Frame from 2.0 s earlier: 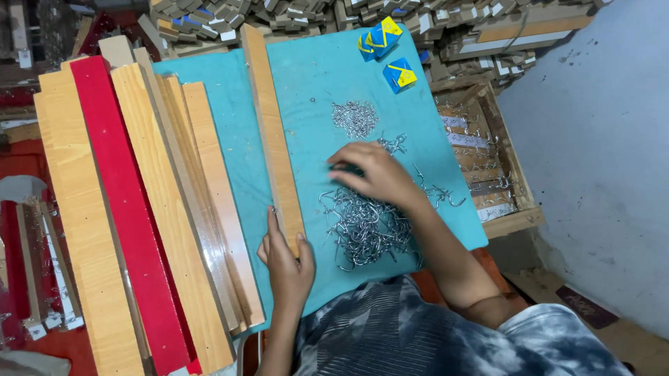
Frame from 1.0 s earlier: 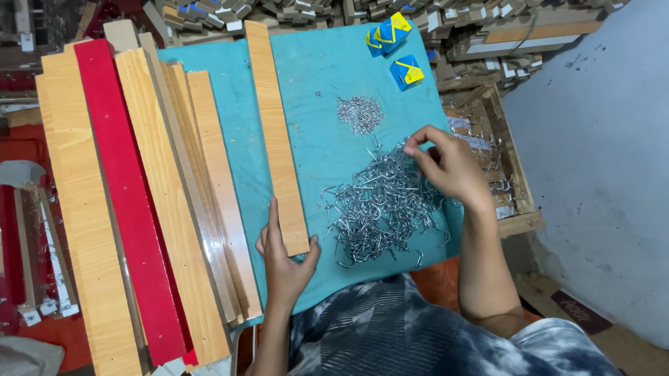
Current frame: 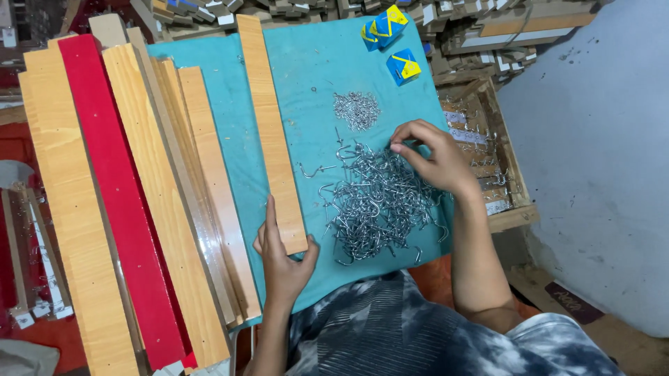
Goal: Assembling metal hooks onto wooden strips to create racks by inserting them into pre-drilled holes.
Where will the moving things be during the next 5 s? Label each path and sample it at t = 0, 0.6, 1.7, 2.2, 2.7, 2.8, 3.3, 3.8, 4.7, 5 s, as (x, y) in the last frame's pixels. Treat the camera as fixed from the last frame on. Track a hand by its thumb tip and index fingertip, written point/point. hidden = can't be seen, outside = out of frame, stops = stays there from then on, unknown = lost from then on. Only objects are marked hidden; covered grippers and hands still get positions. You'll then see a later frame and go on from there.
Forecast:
metal screw hook: (391, 148) (317, 236) (310, 231) (309, 230) (312, 231) (314, 231) (311, 240) (307, 236) stops
right hand: (391, 150)/(392, 146) (313, 241)/(316, 233) (314, 230)/(309, 229) (313, 235)/(305, 233) (302, 238)/(309, 235) (305, 240)/(311, 235) (313, 241)/(311, 239) (306, 237)/(304, 236) (327, 261)/(310, 236) (323, 177)/(316, 164)

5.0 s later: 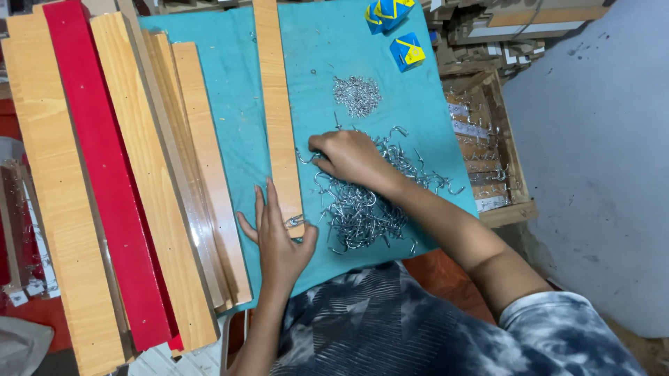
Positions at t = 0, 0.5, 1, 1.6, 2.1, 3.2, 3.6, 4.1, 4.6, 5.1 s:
metal screw hook: (310, 158) (308, 155) (300, 159) (289, 165) stops
metal screw hook: hidden hidden hidden hidden (310, 170) (288, 101) (278, 97) (275, 99) stops
right hand: (318, 162)/(312, 149) (299, 163)/(298, 160) (291, 163)/(296, 164) (283, 177)/(291, 146) (321, 176)/(322, 171) (298, 101)/(293, 100) (299, 104)/(296, 103) (290, 110)/(298, 114) stops

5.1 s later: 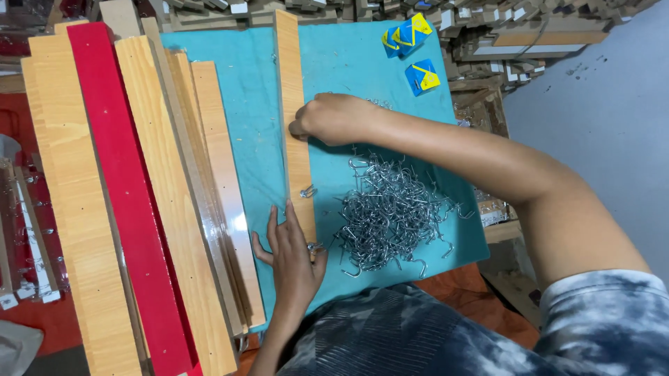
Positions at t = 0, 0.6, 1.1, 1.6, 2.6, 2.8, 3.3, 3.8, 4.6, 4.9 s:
metal screw hook: hidden hidden hidden hidden (351, 129) (344, 118) (361, 141) (360, 171) (381, 188) (372, 162)
metal screw hook: hidden hidden hidden hidden (348, 144) (342, 137) (343, 140) (345, 188) (357, 209) (337, 218)
left hand: (321, 246)/(289, 205) (314, 248)/(284, 203) (317, 248)/(287, 204) (312, 247)/(283, 200) (319, 244)/(287, 203) (319, 243)/(287, 202) (327, 248)/(284, 211) (362, 214)/(331, 168) (343, 224)/(348, 175) (335, 228)/(331, 181)
right hand: (312, 131)/(311, 135) (294, 131)/(300, 132) (295, 129)/(303, 130) (362, 150)/(356, 150) (360, 133)/(356, 116) (353, 123)/(345, 113) (371, 138)/(363, 123) (362, 196)/(358, 170) (367, 192)/(369, 181) (364, 157)/(375, 124)

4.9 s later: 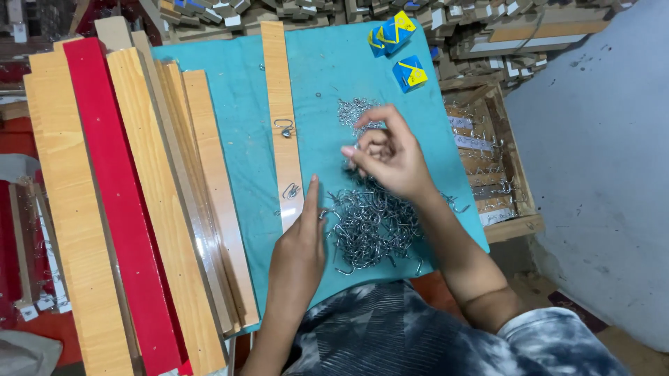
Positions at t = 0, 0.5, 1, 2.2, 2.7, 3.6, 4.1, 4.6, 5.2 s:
metal screw hook: (353, 157) (290, 77) (289, 59) (288, 69) (279, 74) stops
metal screw hook: (323, 214) (300, 200) (293, 204) (294, 205) (293, 204) (286, 168) (290, 32) (288, 29) (286, 27)
left hand: (322, 225)/(314, 177) (302, 213)/(297, 190) (294, 215)/(293, 192) (296, 215)/(297, 195) (295, 213)/(297, 196) (292, 182)/(262, 165) (309, 210)/(270, 178) (322, 237)/(275, 199) (317, 235)/(284, 202)
right hand: (347, 153)/(357, 120) (294, 103)/(282, 82) (276, 69)/(278, 71) (274, 73)/(297, 77) (270, 85)/(288, 79) (283, 174)/(274, 159) (296, 27)/(292, 24) (284, 28)/(287, 27) (277, 31)/(285, 33)

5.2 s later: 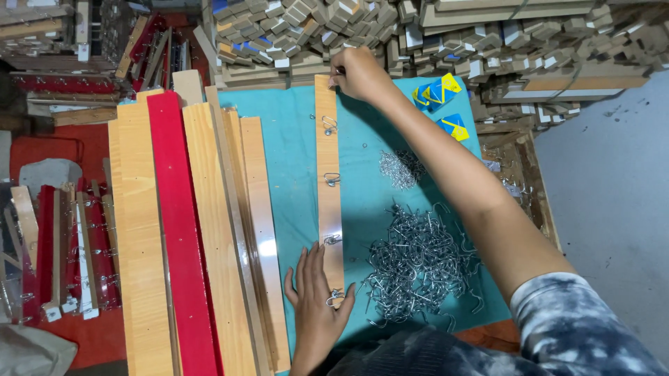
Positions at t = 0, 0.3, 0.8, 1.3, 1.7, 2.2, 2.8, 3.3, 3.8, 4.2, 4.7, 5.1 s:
light wood-grain strip: (329, 185) (325, 186) (324, 203) (358, 207) (544, 230) (547, 188) (487, 177) (494, 174) (496, 176) (494, 178) (498, 176) (499, 182)
metal screw hook: (334, 298) (329, 303) (326, 329) (355, 366) (452, 290) (525, 183) hidden hidden hidden hidden hidden hidden
metal screw hook: (332, 240) (328, 243) (329, 269) (382, 299) (547, 268) (580, 191) hidden hidden hidden hidden hidden hidden
metal screw hook: (331, 180) (328, 181) (331, 206) (399, 223) (630, 248) (623, 196) hidden hidden hidden hidden hidden hidden
metal screw hook: (329, 126) (327, 128) (329, 147) (390, 141) (633, 213) (612, 196) hidden hidden hidden hidden hidden hidden
metal screw hook: (337, 77) (325, 81) (329, 98) (415, 89) outside (630, 198) hidden hidden hidden hidden hidden hidden
left hand: (354, 283)/(325, 248) (337, 287)/(322, 251) (337, 312)/(329, 273) (341, 325)/(335, 295) (459, 326)/(427, 242) (561, 183)/(554, 162) (483, 177)/(467, 168) (484, 175)/(476, 166) (489, 176)/(484, 165) (483, 181)/(468, 170) (491, 170)/(457, 153) (568, 204)/(564, 179)
right hand: (328, 80)/(335, 83) (328, 80)/(337, 83) (328, 99)/(341, 100) (410, 72)/(404, 71) (666, 194)/outside (609, 195)/(591, 194) (512, 185)/(509, 184) (509, 189)/(500, 182) (506, 190)/(498, 173) (506, 190)/(499, 176) (519, 194)/(512, 182) (508, 222)/(500, 213)

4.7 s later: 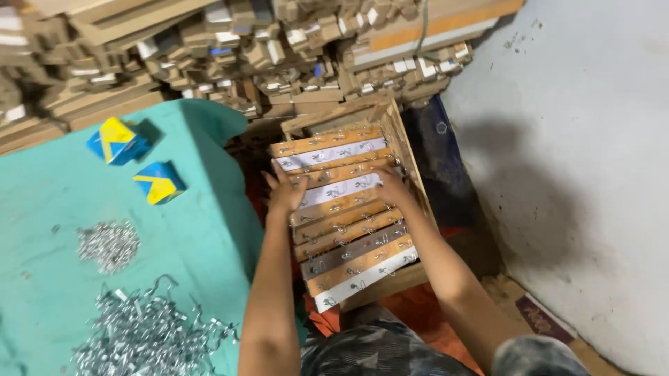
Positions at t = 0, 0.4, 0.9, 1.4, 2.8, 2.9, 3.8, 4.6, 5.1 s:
light wood-grain strip: (337, 174) (318, 190) stops
light wood-grain strip: outside outside outside outside outside outside outside (25, 308) (47, 329)
left hand: (308, 178)/(274, 162) (297, 254)/(297, 217) outside outside outside outside outside (16, 296)/outside (40, 315)/outside
right hand: (375, 185)/(368, 170) (330, 238)/(325, 227) outside outside outside outside outside (72, 269)/(61, 249) (110, 248)/(108, 244)

